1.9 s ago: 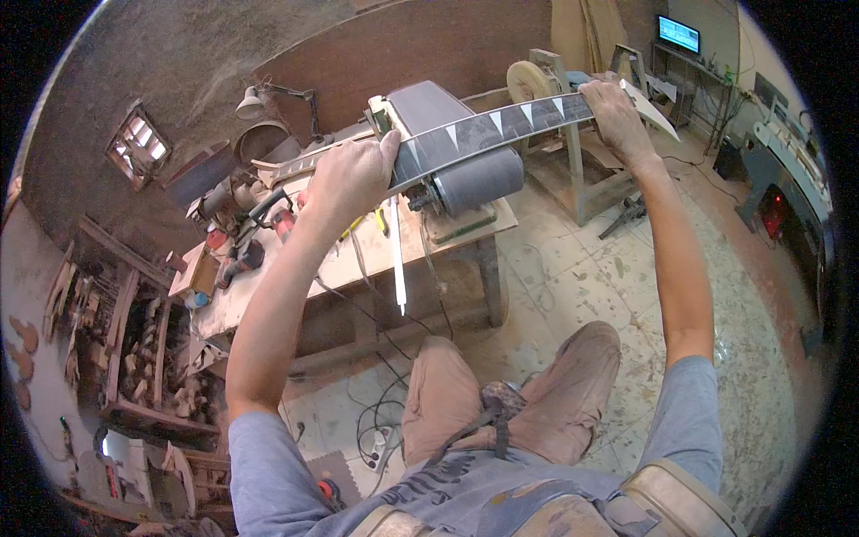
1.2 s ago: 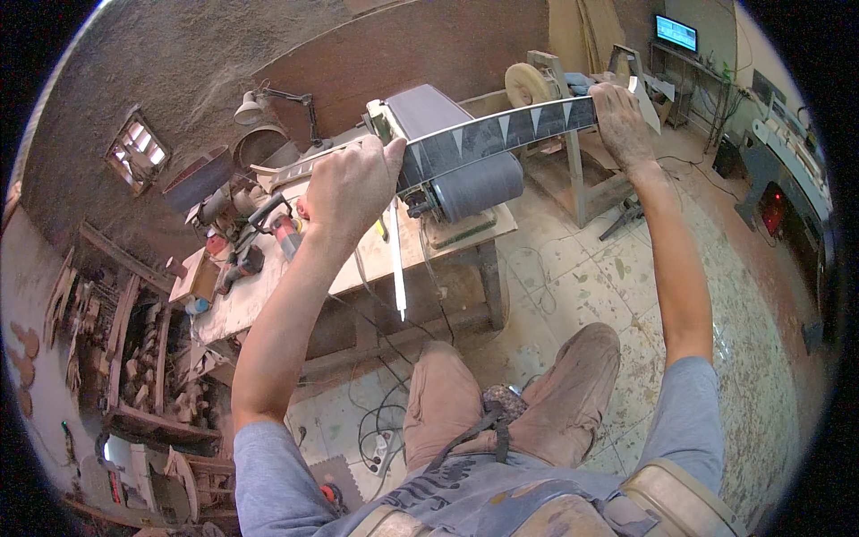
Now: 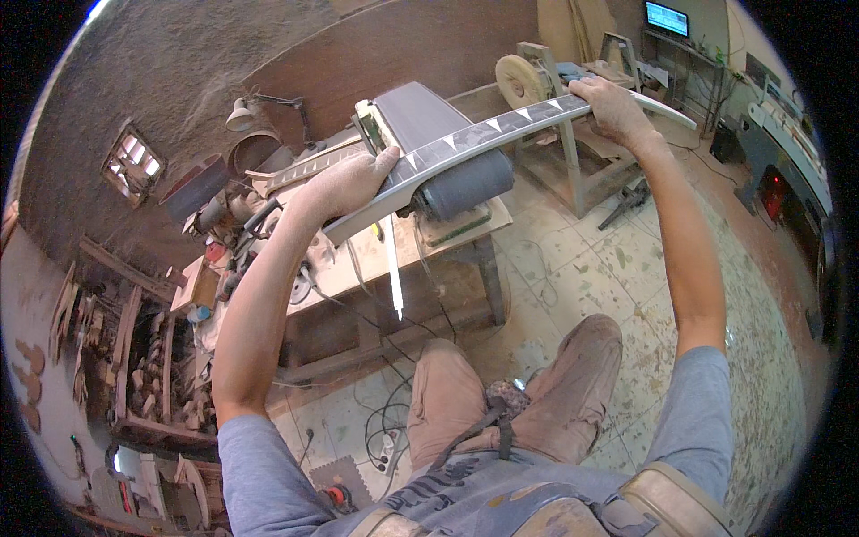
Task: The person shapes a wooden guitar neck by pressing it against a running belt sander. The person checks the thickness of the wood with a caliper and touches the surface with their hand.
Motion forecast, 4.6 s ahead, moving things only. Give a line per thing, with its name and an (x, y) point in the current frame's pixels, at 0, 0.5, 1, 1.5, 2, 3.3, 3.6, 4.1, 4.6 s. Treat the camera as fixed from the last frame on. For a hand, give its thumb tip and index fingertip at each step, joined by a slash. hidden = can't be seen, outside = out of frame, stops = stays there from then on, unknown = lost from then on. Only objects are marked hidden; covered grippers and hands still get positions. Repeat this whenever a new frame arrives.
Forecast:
wooden guitar neck with dark inlaid fretboard: (499, 130) (504, 120) (490, 131) (496, 128) (478, 136) (444, 139) (439, 154) (436, 158) (402, 162)
left hand: (393, 156)/(388, 168) (376, 162)/(378, 147) (382, 167)/(382, 168) (390, 164)/(382, 160) (360, 184)/(355, 187) (272, 214)/(265, 233) (277, 230)/(275, 266) (292, 214)/(291, 242) (246, 235)/(239, 266)
right hand: (584, 114)/(579, 94) (586, 97)/(579, 84) (582, 106)/(573, 93) (585, 101)/(575, 89) (575, 114)/(564, 98) (563, 119)/(537, 91) (569, 133)/(539, 116) (582, 143)/(562, 119) (517, 126)/(501, 98)

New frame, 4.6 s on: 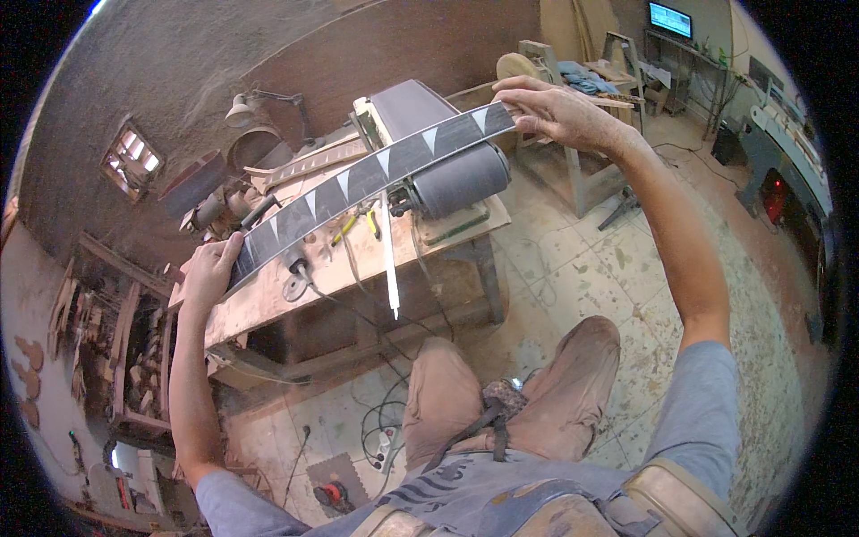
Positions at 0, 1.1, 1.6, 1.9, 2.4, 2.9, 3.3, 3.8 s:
wooden guitar neck with dark inlaid fretboard: (396, 161) (390, 176) (366, 178) (378, 189) (418, 147) (394, 173) (380, 169) (420, 157)
left hand: (240, 234)/(233, 265) (234, 246)/(229, 278) (225, 238)/(214, 259) (250, 246)/(253, 284) (289, 201)/(276, 218) (262, 229)/(260, 264) (242, 234)/(230, 252) (290, 208)/(285, 228)
right hand: (513, 125)/(497, 97) (508, 141)/(499, 118) (514, 140)/(497, 99) (521, 129)/(525, 135) (577, 108)/(554, 78) (567, 137)/(536, 113) (537, 112)/(518, 86) (585, 113)/(561, 83)

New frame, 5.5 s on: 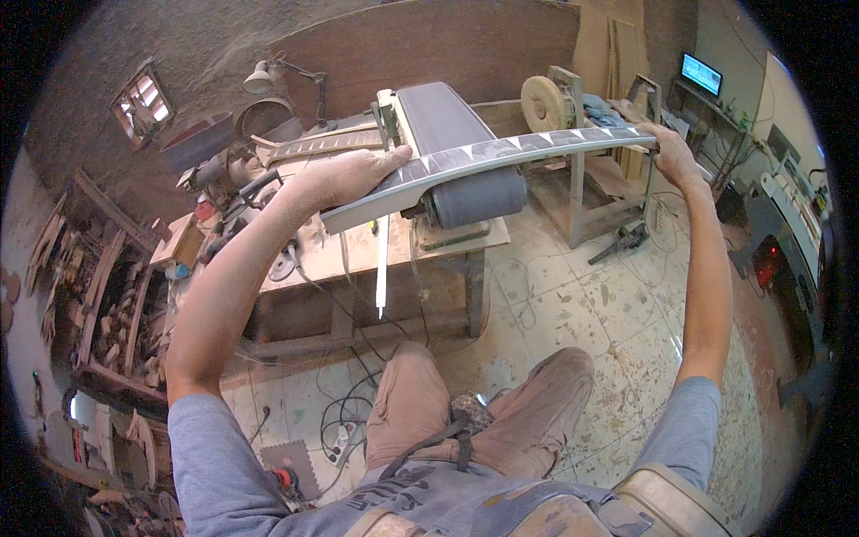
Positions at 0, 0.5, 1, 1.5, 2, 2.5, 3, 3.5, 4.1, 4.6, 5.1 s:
wooden guitar neck with dark inlaid fretboard: (517, 149) (527, 140) (514, 157) (561, 111) (519, 55) (381, 139) (387, 165) (380, 172) (376, 176) (388, 154) (298, 235)
left hand: (382, 168)/(397, 151) (400, 144)/(374, 153) (388, 194)/(384, 217) (402, 323)/(452, 282) (460, 250)/(467, 239) (319, 120)/(351, 114) (349, 161)/(365, 146) (349, 168)/(357, 160) (353, 178)/(359, 157) (317, 149)/(345, 141) (253, 198)/(292, 185)
right hand: (658, 150)/(640, 125) (653, 144)/(646, 116) (655, 147)/(644, 143) (719, 62)/(727, 33) (513, 267)/(503, 221) (560, 192)/(539, 142) (563, 167)/(535, 135) (571, 184)/(539, 148) (552, 162)/(534, 135) (604, 202)/(567, 188) (396, 406)/(390, 321)

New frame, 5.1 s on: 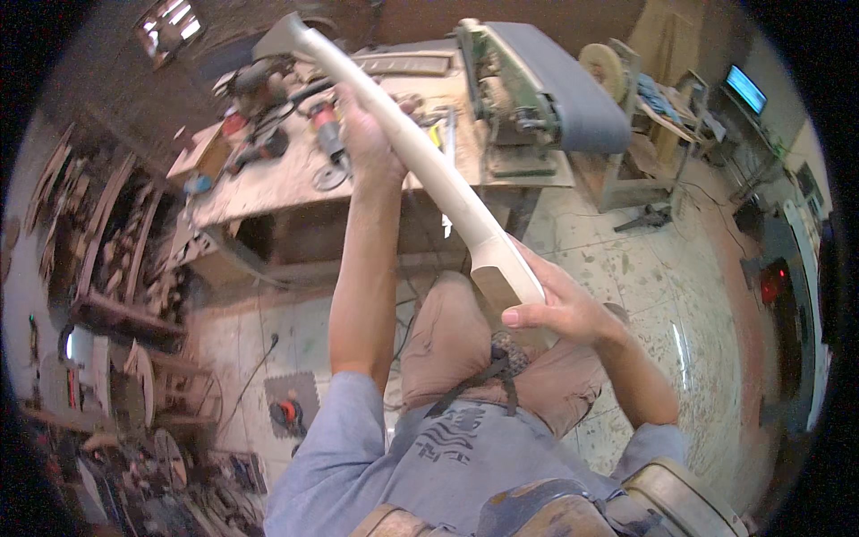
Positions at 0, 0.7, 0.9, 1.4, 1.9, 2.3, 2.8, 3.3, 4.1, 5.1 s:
wooden guitar neck with dark inlaid fretboard: (396, 128) (370, 126) (378, 110) (385, 107) (392, 101) (401, 86) (412, 68) (373, 156) (351, 217) (361, 246)
steel vernier caliper: (450, 150) (450, 150) (450, 150) (450, 150) (450, 150) (450, 150) (450, 150) (450, 150) (457, 160) (445, 181)
left hand: (330, 87)/(377, 82) (347, 83)/(367, 85) (360, 74)/(378, 73) (366, 63)/(385, 66) (371, 56)/(385, 62) (372, 50)/(390, 55) (360, 28)/(395, 33) (397, 153)/(385, 151) (319, 208)/(362, 216) (380, 286)/(376, 287)
right hand: (502, 323)/(487, 234) (438, 302)/(435, 220) (476, 271)/(443, 202) (521, 239)/(445, 191) (544, 224)/(453, 176) (574, 217)/(472, 163) (568, 279)/(498, 160) (468, 235)/(479, 217) (475, 196)/(474, 205) (460, 201)/(468, 196)

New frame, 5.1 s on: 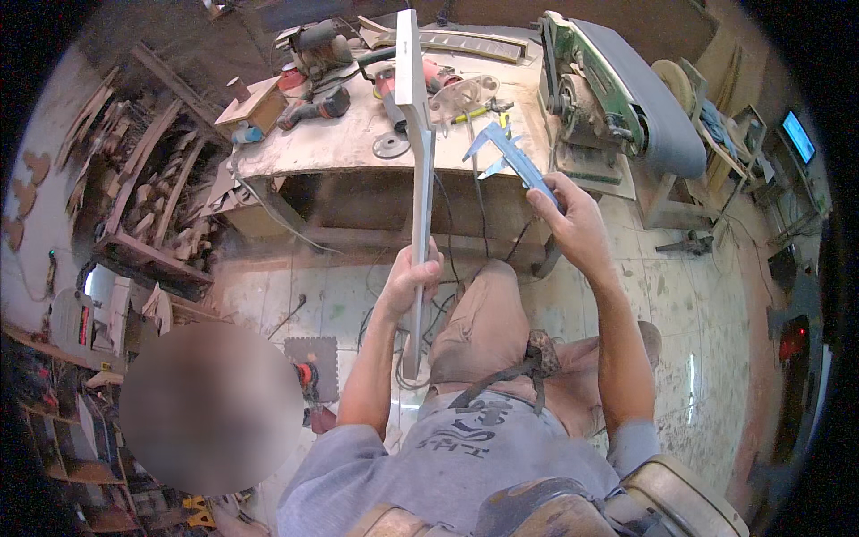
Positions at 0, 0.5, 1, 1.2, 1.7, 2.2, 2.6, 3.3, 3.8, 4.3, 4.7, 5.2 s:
wooden guitar neck with dark inlaid fretboard: (421, 222) (461, 252) (463, 264) (460, 279) (415, 322) (421, 321) (424, 318) (410, 370) (380, 333) (377, 303) (382, 301) (393, 277)
steel vernier caliper: (526, 172) (475, 230) (441, 234) (415, 256) (494, 273) (507, 261) (511, 260) (541, 231) (564, 257) (556, 272) stops
left hand: (436, 266)/(429, 266) (467, 299)/(457, 291) (466, 310)/(460, 296) (462, 314)/(460, 298) (453, 329)/(446, 322) (453, 331)/(444, 322) (453, 331)/(444, 320) (459, 378)/(440, 361) (442, 324)/(438, 311) (452, 323)/(444, 289) (453, 315)/(451, 290) (460, 310)/(458, 284)
right hand: (532, 194)/(538, 190) (519, 214)/(515, 203) (516, 232)/(522, 232) (504, 259)/(518, 256) (482, 307)/(501, 294) (486, 305)/(511, 291) (487, 303)/(515, 293) (497, 281)/(499, 252) (485, 288)/(503, 281) (485, 300)/(500, 288) stops

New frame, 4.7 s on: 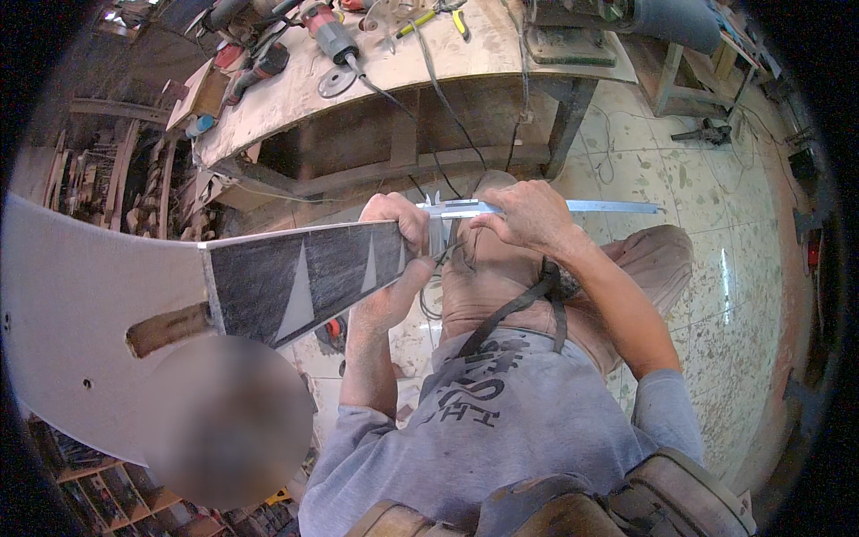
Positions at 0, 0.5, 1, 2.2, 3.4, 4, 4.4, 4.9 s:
wooden guitar neck with dark inlaid fretboard: (336, 268) (343, 237) (345, 228) (380, 111) (411, 111) (366, 152) (371, 181) (389, 205)
steel vernier caliper: (510, 207) (513, 209) (515, 209) (528, 197) (504, 184) (540, 190) (547, 228) (565, 249)
left hand: (426, 261)/(412, 235) (435, 253)/(420, 225) (445, 255)/(416, 222) (456, 156)/(422, 119) (375, 70)/(412, 89) (319, 149)/(350, 134) (241, 131)/(278, 135) (272, 177)/(311, 163)
right hand: (478, 225)/(490, 203) (478, 227)/(489, 206) (479, 227)/(495, 209) (486, 218)/(511, 202) (504, 198)/(521, 212) (515, 234)/(515, 202) (533, 284)/(529, 246) (552, 307)/(552, 273)

